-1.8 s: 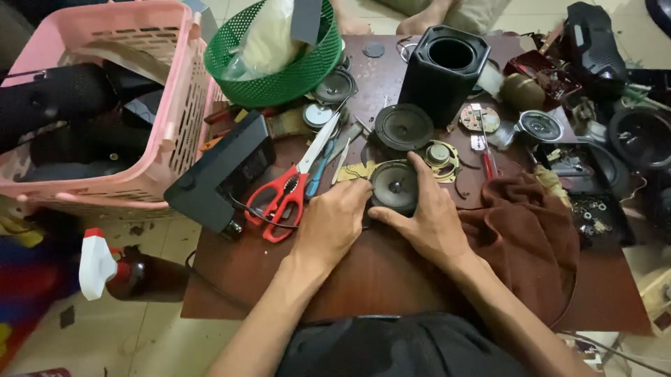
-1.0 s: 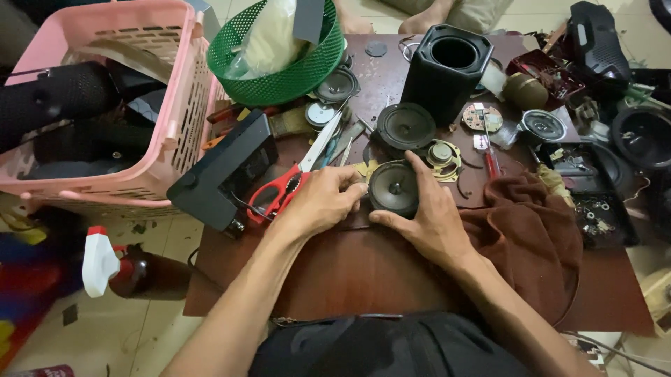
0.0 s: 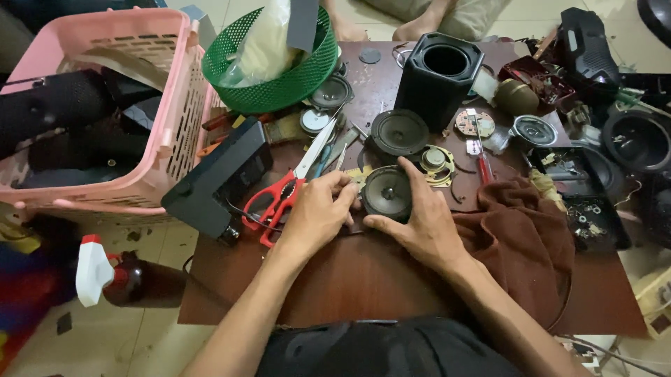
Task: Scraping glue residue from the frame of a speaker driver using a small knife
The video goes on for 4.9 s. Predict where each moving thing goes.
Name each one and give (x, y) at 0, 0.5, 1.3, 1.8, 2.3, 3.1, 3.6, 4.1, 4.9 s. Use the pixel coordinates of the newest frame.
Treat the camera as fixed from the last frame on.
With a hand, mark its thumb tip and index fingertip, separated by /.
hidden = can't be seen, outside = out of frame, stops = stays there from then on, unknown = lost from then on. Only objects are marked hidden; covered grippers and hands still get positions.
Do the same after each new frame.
right hand: (367, 222)/(401, 156) (367, 223)/(399, 154) (369, 230)/(394, 154) (369, 228)/(395, 156) (369, 226)/(397, 155) (367, 221)/(395, 155) (369, 198)/(366, 189) (360, 200)/(369, 197) (368, 210)/(377, 207)

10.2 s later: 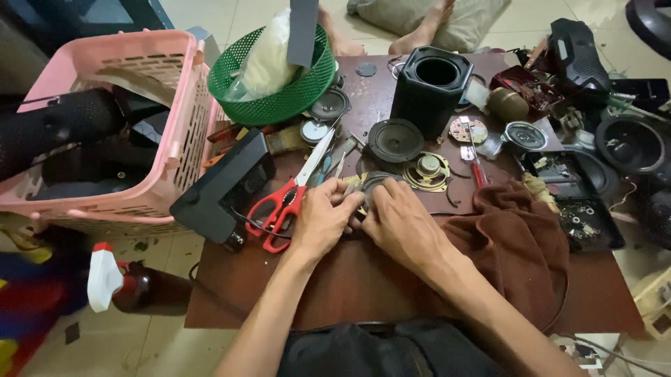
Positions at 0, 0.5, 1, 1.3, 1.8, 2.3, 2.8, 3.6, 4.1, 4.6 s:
small black-cone speaker driver with brass frame: (382, 190) (382, 189) (381, 191) (382, 190) (385, 197) (388, 204) (391, 206) stops
small silver scraping blade: (352, 190) (353, 188) (353, 188) (354, 187) (357, 182) (357, 186) (363, 192) (367, 194) stops
right hand: (373, 215)/(379, 212) (368, 214)/(377, 210) (367, 209)/(373, 205) (365, 211)/(372, 204) (371, 206)/(371, 190) (368, 227)/(394, 170) (368, 229)/(394, 170) (375, 232)/(391, 167) stops

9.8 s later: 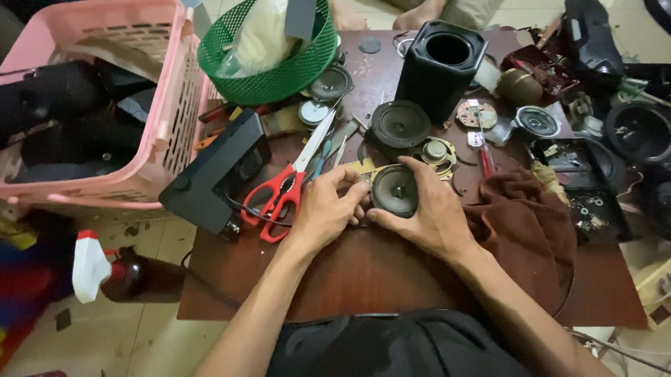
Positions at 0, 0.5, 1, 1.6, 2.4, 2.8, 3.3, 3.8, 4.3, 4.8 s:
right hand: (376, 216)/(400, 157) (376, 217)/(400, 159) (372, 220)/(399, 159) (372, 222)/(400, 161) (368, 207)/(391, 153) (370, 199)/(372, 174) (368, 201)/(378, 182) (367, 202)/(372, 180) (365, 202)/(374, 182) (364, 207)/(383, 161)

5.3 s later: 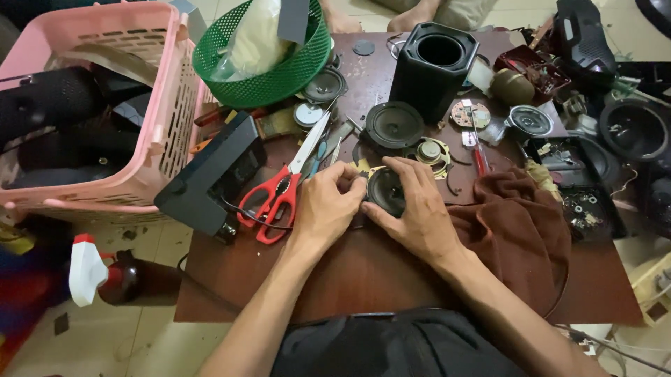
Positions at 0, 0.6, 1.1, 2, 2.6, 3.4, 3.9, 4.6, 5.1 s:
left hand: (363, 183)/(361, 184) (370, 178)/(368, 181) (371, 177)/(366, 180) (366, 181)/(358, 181) (361, 192)/(367, 183) (366, 189)/(363, 189) (358, 187)/(349, 177) stops
right hand: (364, 208)/(384, 158) (368, 210)/(386, 158) (367, 209)/(390, 156) (367, 211)/(388, 162) (367, 210)/(386, 168) (364, 209)/(384, 172) (364, 194)/(368, 180) (374, 189)/(381, 185) (378, 194)/(385, 190)

